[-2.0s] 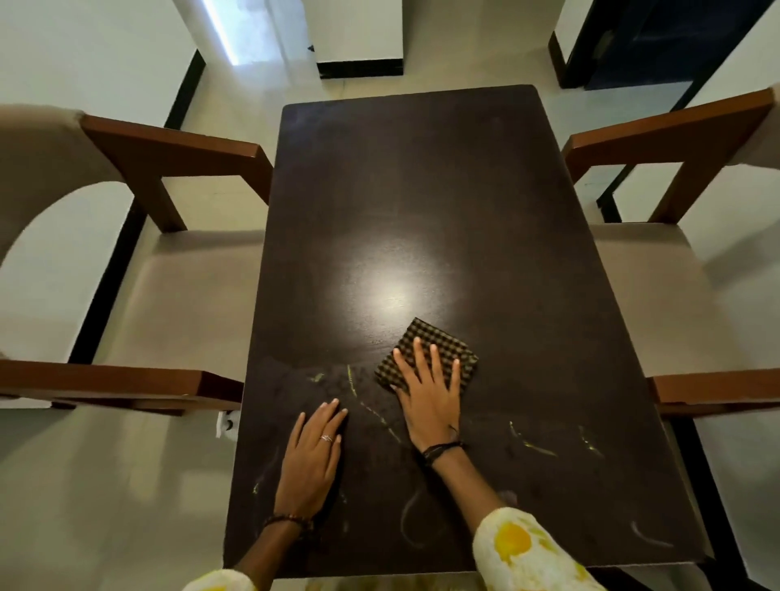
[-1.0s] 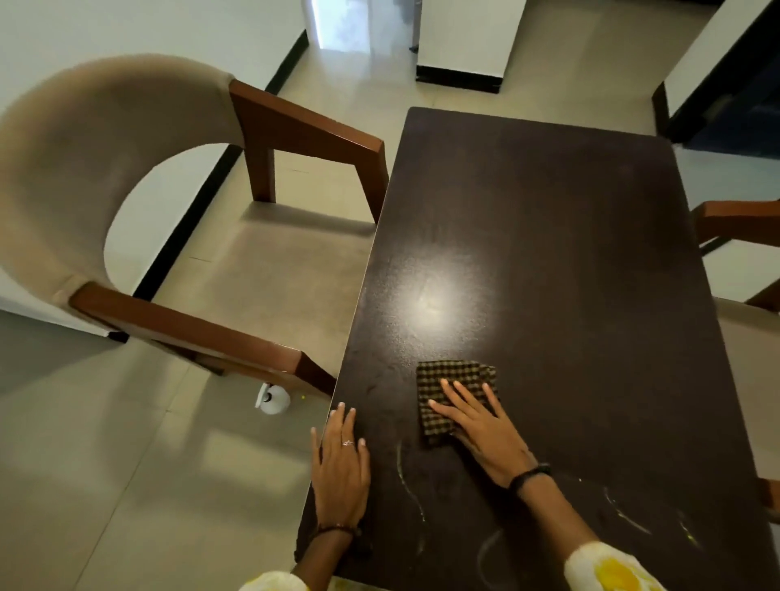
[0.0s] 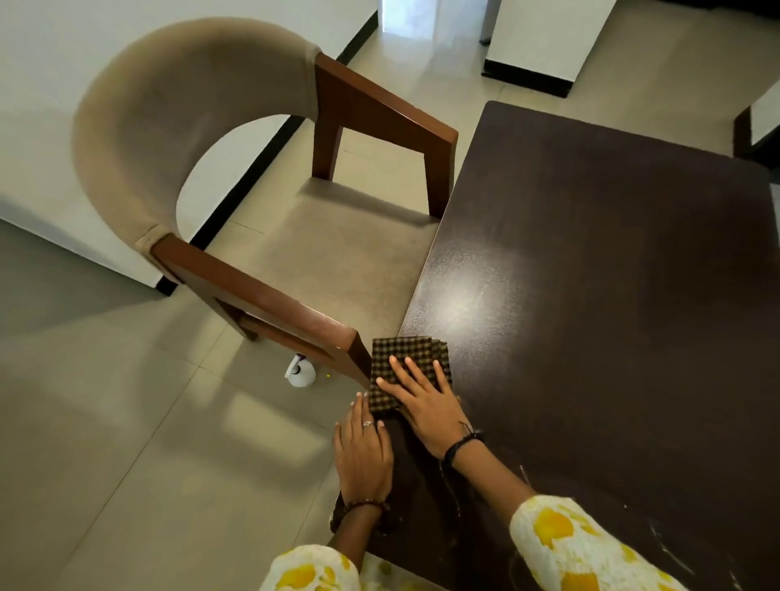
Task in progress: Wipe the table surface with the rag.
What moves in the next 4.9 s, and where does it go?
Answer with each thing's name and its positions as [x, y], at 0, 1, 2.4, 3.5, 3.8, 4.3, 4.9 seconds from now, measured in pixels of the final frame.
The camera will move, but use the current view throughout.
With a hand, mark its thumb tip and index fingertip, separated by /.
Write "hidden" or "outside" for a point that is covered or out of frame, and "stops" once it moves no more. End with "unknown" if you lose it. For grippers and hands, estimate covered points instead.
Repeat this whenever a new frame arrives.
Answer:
brown checkered rag: [409, 372] [419, 367] [616, 440] outside outside outside [568, 488]
left hand: [379, 422]/[368, 400] [379, 422]/[367, 394] [597, 545]/[603, 502] [632, 568]/[653, 530] [632, 567]/[655, 529] [568, 545]/[561, 496] [461, 502]/[460, 456]
right hand: [404, 412]/[387, 390] [414, 393]/[392, 373] [645, 484]/[605, 451] outside/[756, 524] outside/[755, 586] [755, 584]/[741, 548] [521, 526]/[542, 463]

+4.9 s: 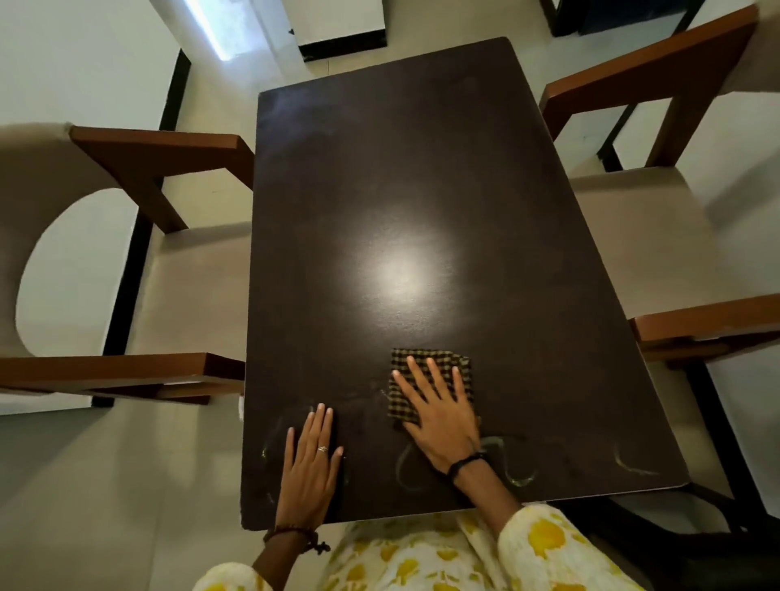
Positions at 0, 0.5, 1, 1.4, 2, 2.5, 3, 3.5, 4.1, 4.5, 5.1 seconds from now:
brown checkered rag: [430, 385] [430, 377] [369, 376] [325, 377] [284, 412] [286, 372] [287, 409] [467, 383] [492, 379] [622, 380] [635, 365]
left hand: [337, 444]/[328, 408] [300, 442]/[288, 407] [274, 459]/[236, 428] [271, 458]/[229, 427] [279, 462]/[241, 436] [275, 459]/[249, 431] [271, 458]/[242, 444] [445, 468]/[410, 444] [538, 478]/[510, 445] [559, 483]/[525, 434] [565, 494]/[527, 434]
right hand: [406, 435]/[400, 377] [387, 399]/[406, 358] [350, 416]/[346, 366] [300, 428]/[302, 372] [286, 459]/[255, 430] [288, 403]/[256, 386] [304, 431]/[258, 435] [496, 403]/[443, 407] [517, 397]/[463, 395] [645, 408]/[585, 372] [622, 387]/[619, 359]

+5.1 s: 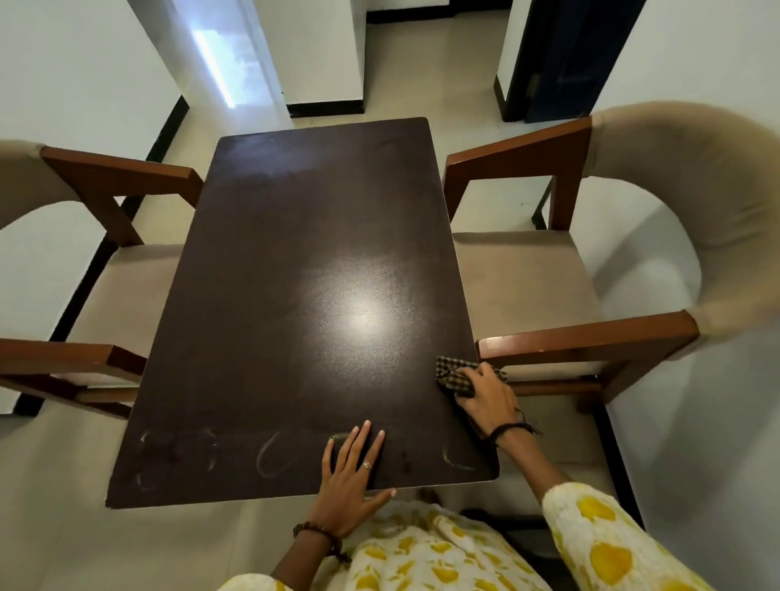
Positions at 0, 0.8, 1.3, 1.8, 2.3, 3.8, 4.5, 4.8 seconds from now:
brown checkered rag: [468, 378] [460, 419] [319, 428] [307, 428] [175, 440] [156, 406] [236, 433] [341, 428]
left hand: [396, 487]/[379, 435] [375, 488]/[358, 438] [255, 500]/[255, 459] [175, 503]/[168, 446] [167, 496]/[161, 451] [127, 500]/[115, 460] [212, 520]/[198, 474] [309, 533]/[305, 476]
right hand: [454, 395]/[459, 373] [444, 408]/[469, 398] [289, 415]/[317, 402] [296, 410]/[327, 404] [137, 435]/[168, 419] [136, 426]/[138, 412] [229, 454]/[218, 441] [335, 446]/[322, 431]

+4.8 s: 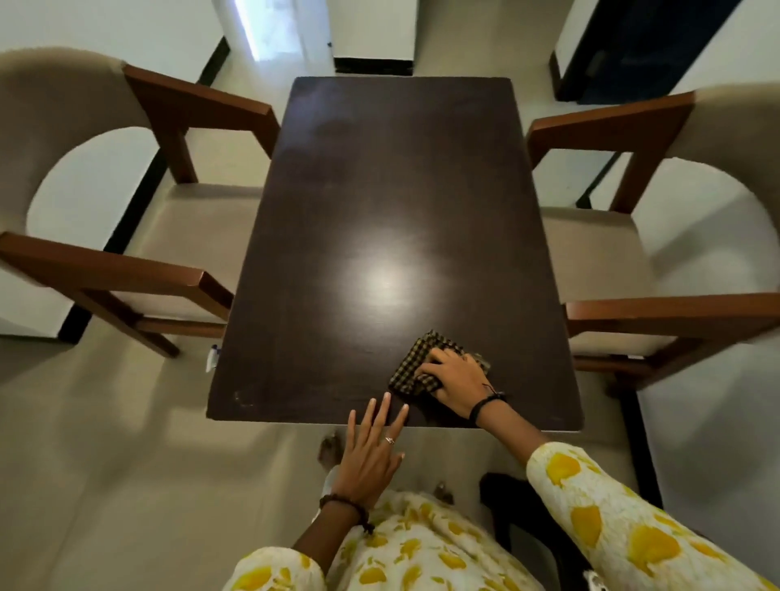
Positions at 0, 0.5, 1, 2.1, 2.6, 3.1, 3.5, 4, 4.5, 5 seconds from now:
brown checkered rag: [436, 367] [545, 372] [557, 414] [516, 408] [382, 409] [345, 411] [296, 407] [307, 399] [242, 395] [257, 404]
left hand: [400, 459]/[398, 407] [414, 487]/[425, 411] [411, 483]/[426, 411] [320, 441]/[321, 409] [284, 431]/[293, 395] [256, 418]/[260, 379] [220, 414]/[215, 378] [211, 413]/[215, 379] [223, 423]/[214, 398] [227, 432]/[212, 392]
right hand: [431, 382]/[415, 368] [547, 392]/[539, 374] [550, 401]/[562, 405] [512, 398]/[524, 406] [375, 399]/[388, 400] [334, 402]/[353, 408] [292, 397]/[308, 392] [270, 477]/[285, 424] [226, 408]/[216, 377] [249, 437]/[241, 447]

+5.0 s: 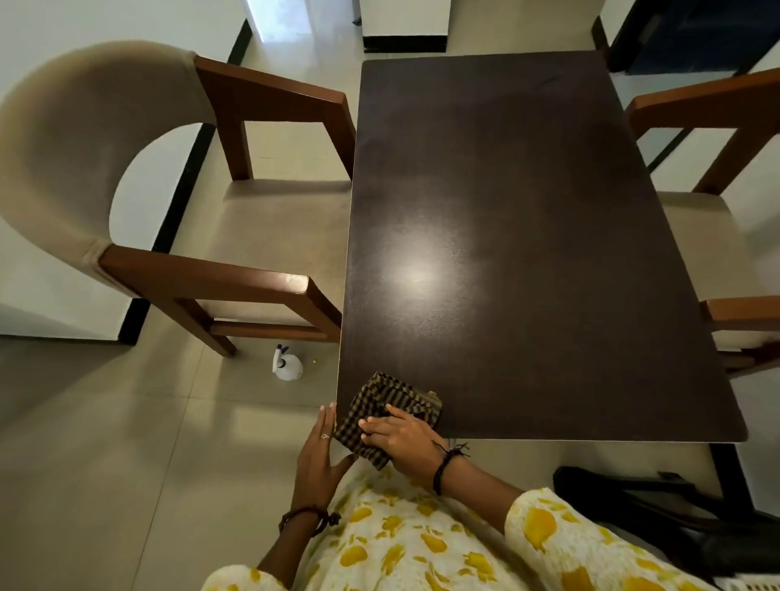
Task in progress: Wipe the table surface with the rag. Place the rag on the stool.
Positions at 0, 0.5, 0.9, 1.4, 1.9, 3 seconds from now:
brown checkered rag: [385, 418] [482, 425] [641, 432] [741, 447] outside outside
left hand: [361, 449]/[334, 405] [431, 479]/[424, 422] [551, 474]/[554, 420] [607, 470]/[642, 431] [672, 469]/[692, 443] outside
right hand: [387, 455]/[373, 463] [490, 458]/[466, 456] [662, 492]/[628, 469] [748, 481]/[708, 438] outside outside

